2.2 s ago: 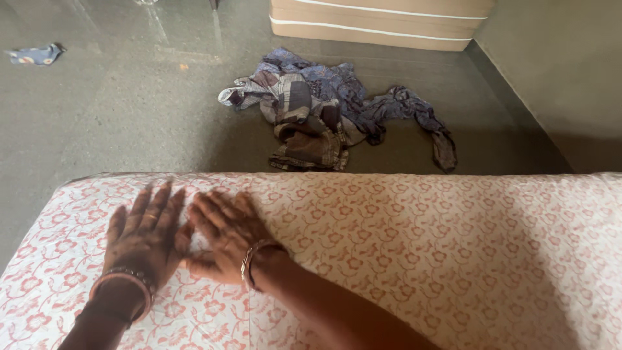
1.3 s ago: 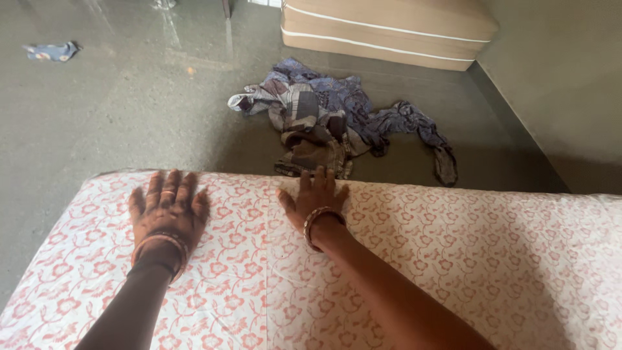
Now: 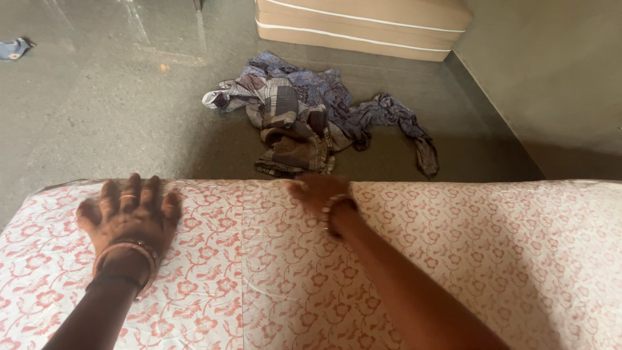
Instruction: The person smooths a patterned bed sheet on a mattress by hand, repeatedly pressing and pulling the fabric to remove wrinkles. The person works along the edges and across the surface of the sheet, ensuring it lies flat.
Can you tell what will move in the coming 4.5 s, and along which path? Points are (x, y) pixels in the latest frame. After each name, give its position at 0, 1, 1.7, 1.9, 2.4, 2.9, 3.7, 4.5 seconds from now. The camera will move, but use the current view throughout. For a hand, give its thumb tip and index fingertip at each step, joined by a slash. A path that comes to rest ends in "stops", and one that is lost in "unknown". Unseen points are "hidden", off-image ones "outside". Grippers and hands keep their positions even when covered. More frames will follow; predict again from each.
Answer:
white bed sheet with pink floral pattern: (326, 272) (335, 262) (333, 263) (336, 265) (360, 276) (405, 293) (388, 280) (386, 276)
left hand: (175, 199)/(156, 174) (212, 170)/(198, 161) (213, 169)/(206, 170) (235, 180)/(219, 181) (230, 181)/(225, 183) (244, 211)/(237, 200) (261, 190)/(251, 188) (248, 185)/(231, 176)
right hand: (280, 189)/(290, 198) (251, 175)/(249, 181) (240, 176)/(243, 172) (262, 179)/(274, 182) (268, 181)/(266, 184) (270, 200)/(270, 195) (273, 197)/(275, 187) (281, 183)/(293, 174)

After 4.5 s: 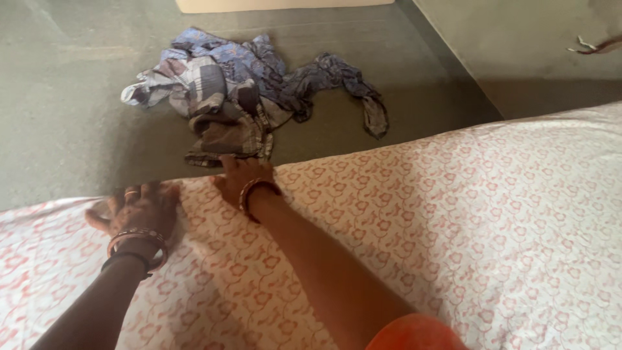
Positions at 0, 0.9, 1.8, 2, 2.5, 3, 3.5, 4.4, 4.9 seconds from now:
white bed sheet with pink floral pattern: (350, 253) (340, 261) (349, 247) (349, 242) (329, 243) (316, 253) (305, 244) (295, 252) (305, 241)
left hand: (175, 188)/(156, 181) (230, 201)/(214, 178) (214, 267)/(210, 228) (196, 282)/(193, 223) (159, 290)/(152, 231) (87, 249)/(63, 213) outside (17, 245)/(4, 239) (168, 248)/(165, 220)
right hand: (213, 178)/(229, 163) (254, 187)/(265, 187) (230, 303)/(213, 241) (226, 282)/(211, 227) (169, 316)/(166, 250) (97, 280)/(92, 229) (77, 246)/(85, 197) (116, 218)/(108, 200) (165, 266)/(152, 232)

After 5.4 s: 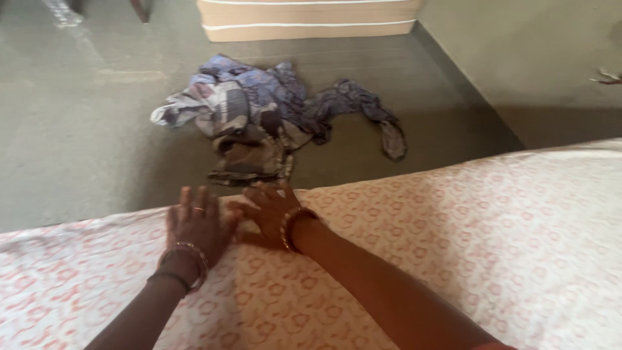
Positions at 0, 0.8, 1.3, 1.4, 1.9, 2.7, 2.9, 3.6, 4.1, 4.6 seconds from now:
white bed sheet with pink floral pattern: (355, 262) (400, 259) (434, 263) (453, 269) (490, 263) (597, 308) (541, 289) (500, 287) (465, 263) (490, 260)
left hand: (237, 221)/(216, 191) (269, 175)/(260, 182) (278, 186)/(266, 180) (277, 190)/(265, 177) (298, 181)/(289, 165) (395, 181)/(386, 165) (434, 168)/(416, 151) (294, 195)/(293, 172) (322, 187)/(319, 187) (320, 195)/(313, 193)
right hand: (236, 239)/(232, 202) (297, 182)/(303, 183) (303, 183)/(303, 166) (302, 186)/(299, 167) (308, 186)/(303, 163) (406, 180)/(396, 141) (427, 165)/(426, 132) (338, 188)/(339, 164) (336, 196)/(339, 197) (329, 188)/(332, 183)

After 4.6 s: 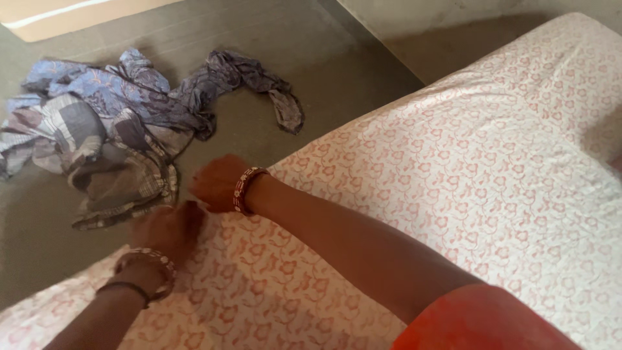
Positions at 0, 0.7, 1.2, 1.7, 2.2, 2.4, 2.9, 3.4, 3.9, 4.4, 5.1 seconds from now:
white bed sheet with pink floral pattern: (398, 214) (401, 228) (390, 228) (396, 231) (391, 226) (392, 210) (409, 188) (402, 200) (404, 197) (409, 217) (421, 238)
left hand: (201, 211)/(196, 210) (197, 183)/(191, 182) (229, 164)/(218, 168) (234, 187)/(223, 181) (247, 170)/(237, 162) (282, 160)/(266, 151) (281, 151)/(266, 157) (269, 148)/(254, 153) (269, 147)/(249, 146) (275, 223)/(259, 174) (209, 225)/(199, 191)
right hand: (209, 199)/(213, 191) (220, 185)/(216, 174) (246, 165)/(253, 159) (250, 176)/(252, 168) (296, 145)/(296, 144) (310, 129)/(310, 129) (310, 131)/(310, 126) (323, 114)/(322, 113) (316, 120)/(326, 96) (266, 157)/(284, 129) (263, 208)/(266, 170)

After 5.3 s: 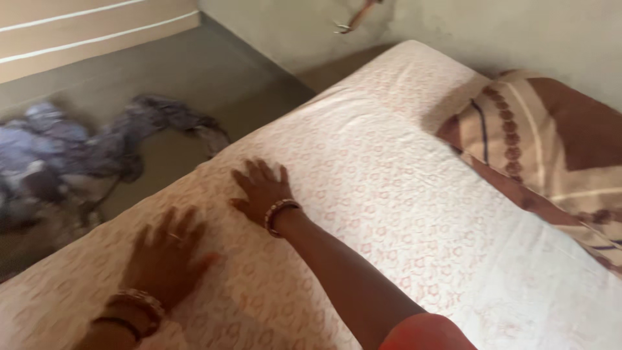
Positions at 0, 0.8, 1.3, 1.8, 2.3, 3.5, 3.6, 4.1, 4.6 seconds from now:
white bed sheet with pink floral pattern: (340, 233) (371, 198) (371, 199) (355, 196) (358, 191) (358, 186) (356, 184) (368, 185) (367, 190)
left hand: (210, 256)/(201, 218) (273, 168)/(254, 153) (274, 152)/(260, 151) (278, 154)/(262, 153) (276, 155)/(260, 141) (277, 158)/(263, 151) (278, 158)/(263, 151) (280, 166)/(263, 160) (280, 168)/(263, 162)
right hand: (230, 201)/(236, 168) (267, 144)/(273, 144) (288, 134)/(286, 133) (304, 127)/(303, 124) (294, 123)/(294, 119) (332, 103)/(332, 101) (334, 103)/(331, 104) (331, 96)/(333, 95) (347, 98)/(348, 99)

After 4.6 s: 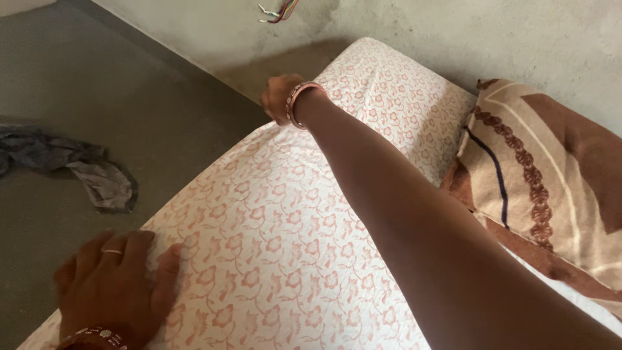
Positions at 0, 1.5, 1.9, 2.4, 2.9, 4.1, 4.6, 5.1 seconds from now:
white bed sheet with pink floral pattern: (316, 238) outside outside outside outside outside outside (311, 337)
left hand: (170, 253)/(143, 243) outside outside outside outside outside outside (145, 317)/(134, 269)
right hand: (275, 114)/(276, 114) outside outside outside outside outside (182, 310)/(240, 253) (153, 283)/(171, 235)

